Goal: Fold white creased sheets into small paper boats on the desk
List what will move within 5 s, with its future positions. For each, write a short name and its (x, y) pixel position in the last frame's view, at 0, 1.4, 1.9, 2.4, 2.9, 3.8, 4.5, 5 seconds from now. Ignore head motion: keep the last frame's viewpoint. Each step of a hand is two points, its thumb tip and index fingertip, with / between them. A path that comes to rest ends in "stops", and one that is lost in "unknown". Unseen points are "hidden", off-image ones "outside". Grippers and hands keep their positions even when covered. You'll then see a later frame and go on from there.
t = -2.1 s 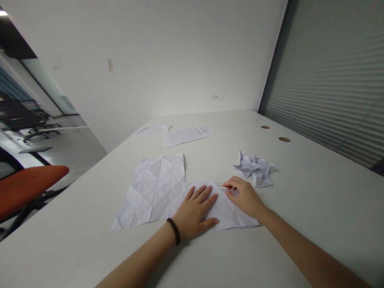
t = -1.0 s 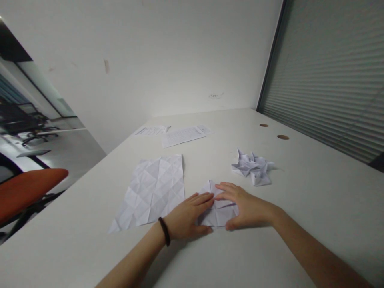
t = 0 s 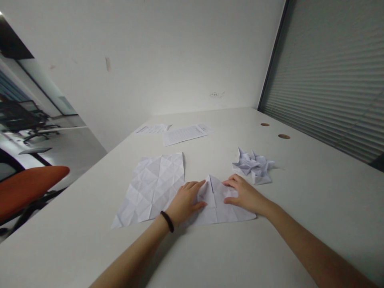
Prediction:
white folded paper: (215, 202) (214, 186) (215, 187) (214, 187) (213, 191) (215, 203) stops
left hand: (203, 203)/(206, 183) (189, 182)/(193, 174) (206, 201)/(210, 200) (200, 198)/(207, 192) (198, 194)/(205, 177) (208, 214)/(215, 197) (215, 215)/(215, 198) (218, 214)/(216, 197)
right hand: (224, 201)/(221, 185) (229, 193)/(217, 185) (230, 197)/(218, 189) (228, 188)/(221, 185) (227, 193)/(216, 185) (230, 205)/(210, 197) (214, 205)/(215, 200) (217, 209)/(220, 210)

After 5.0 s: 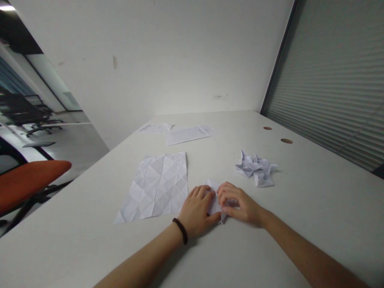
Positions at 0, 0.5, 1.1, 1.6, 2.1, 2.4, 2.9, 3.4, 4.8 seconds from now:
white folded paper: (216, 203) (218, 199) (215, 188) (218, 191) (219, 198) (216, 194) (218, 200) (217, 204) (222, 188)
left hand: (220, 214)/(218, 197) (216, 210)/(214, 187) (209, 192)/(203, 170) (212, 200)/(218, 198) (214, 209)/(222, 207) (220, 224)/(225, 217) (219, 219)/(221, 197) (206, 196)/(210, 184) (208, 190)/(203, 187)
right hand: (220, 210)/(223, 210) (222, 201)/(218, 185) (221, 194)/(217, 188) (218, 211)/(211, 205) (229, 202)/(214, 196) (230, 200)/(223, 203) (228, 210)/(217, 197) (225, 195)/(222, 189) (221, 192)/(221, 189)

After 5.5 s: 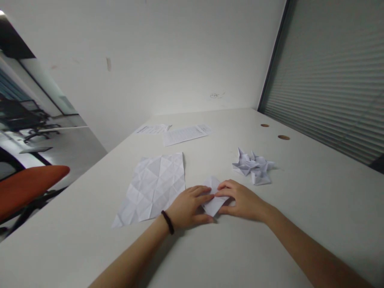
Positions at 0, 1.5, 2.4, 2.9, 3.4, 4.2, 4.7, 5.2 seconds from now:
white folded paper: (215, 198) (213, 197) (214, 198) (214, 202) (213, 201) (213, 210) (217, 190) (216, 200)
left hand: (214, 224)/(217, 197) (206, 205)/(212, 190) (200, 196)/(215, 183) (210, 212)/(215, 196) (211, 203)/(208, 208) (208, 200)/(213, 189) (206, 190)/(204, 192) (213, 208)/(217, 202)
right hand: (221, 210)/(214, 198) (216, 205)/(208, 187) (224, 194)/(213, 184) (224, 204)/(214, 201) (218, 203)/(218, 206) (214, 204)/(212, 195) (216, 195)/(217, 190) (222, 201)/(213, 200)

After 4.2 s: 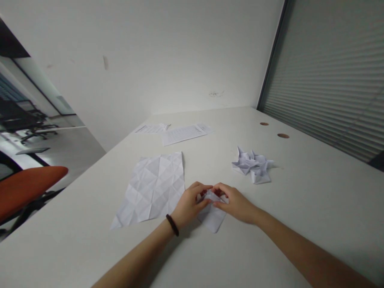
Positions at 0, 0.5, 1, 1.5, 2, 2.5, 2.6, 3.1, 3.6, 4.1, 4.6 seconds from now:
white folded paper: (213, 210) (217, 190) (216, 200) (215, 194) (215, 197) (214, 195) (215, 195) (212, 197) (212, 200) (213, 205) (210, 192)
left hand: (208, 200)/(213, 188) (206, 189)/(204, 192) (213, 208)/(217, 201) (205, 197)/(211, 191) (212, 203)/(215, 194) (205, 195)/(212, 191) (206, 196)/(213, 196) (210, 202)/(213, 201) (206, 197)/(210, 192) (209, 200)/(212, 189) (207, 189)/(207, 178)
right hand: (214, 203)/(212, 195) (216, 195)/(217, 189) (222, 201)/(213, 199) (220, 193)/(212, 187) (214, 203)/(210, 193) (223, 192)/(215, 190) (224, 193)/(216, 192) (214, 202)/(214, 200) (213, 195)/(210, 189) (215, 201)/(211, 191) (211, 200)/(214, 185)

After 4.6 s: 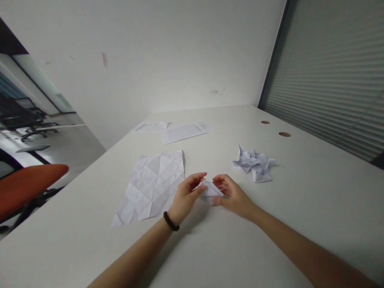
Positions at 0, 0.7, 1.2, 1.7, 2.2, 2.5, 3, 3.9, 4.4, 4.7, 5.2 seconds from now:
white folded paper: (211, 190) (217, 201) (218, 201) (216, 199) (216, 196) (217, 195) (216, 196) (218, 196) (217, 195) (216, 195) (215, 192)
left hand: (208, 188)/(207, 177) (216, 207)/(216, 198) (214, 208)/(215, 203) (215, 208)/(212, 208) (214, 199)/(211, 207) (213, 198)/(211, 207) (211, 198)/(209, 206) (213, 202)/(216, 190) (211, 199)/(215, 194) (210, 198)/(215, 193) (209, 194)/(214, 192)
right hand: (211, 199)/(214, 184) (219, 201)/(211, 200) (221, 199)/(214, 200) (223, 210)/(219, 208) (222, 201)/(224, 204) (222, 199)/(226, 206) (221, 197)/(225, 202) (222, 202)/(219, 196) (218, 201)/(219, 196) (219, 198)/(219, 195) (219, 195)/(218, 193)

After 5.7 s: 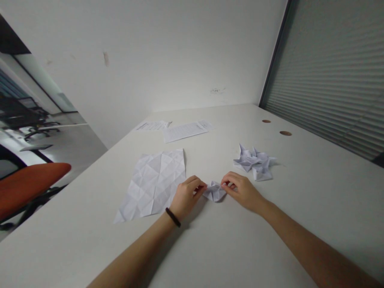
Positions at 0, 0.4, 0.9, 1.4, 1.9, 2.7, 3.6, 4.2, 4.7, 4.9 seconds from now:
white folded paper: (214, 191) (216, 183) (225, 175) (244, 167) (246, 163) (252, 158) stops
white creased paper sheet: (155, 183) (155, 183) (155, 183) (155, 183) (155, 183) (174, 199) (211, 211) (212, 206) (212, 193) (212, 192)
left hand: (205, 187)/(206, 191) (196, 182)/(196, 185) (198, 183)/(200, 181) (197, 184)/(201, 183) (196, 191)/(196, 177) (194, 211)/(202, 202) (206, 200)/(204, 180) (187, 188)/(183, 170) (182, 175)/(167, 154) (180, 175)/(180, 162)
right hand: (223, 185)/(222, 188) (234, 178)/(234, 182) (242, 171)/(241, 173) (258, 164)/(253, 165) (254, 162)/(251, 163) (227, 181)/(222, 173) (218, 195)/(216, 178) (227, 187)/(225, 170) (236, 174)/(240, 154) (243, 173)/(239, 158)

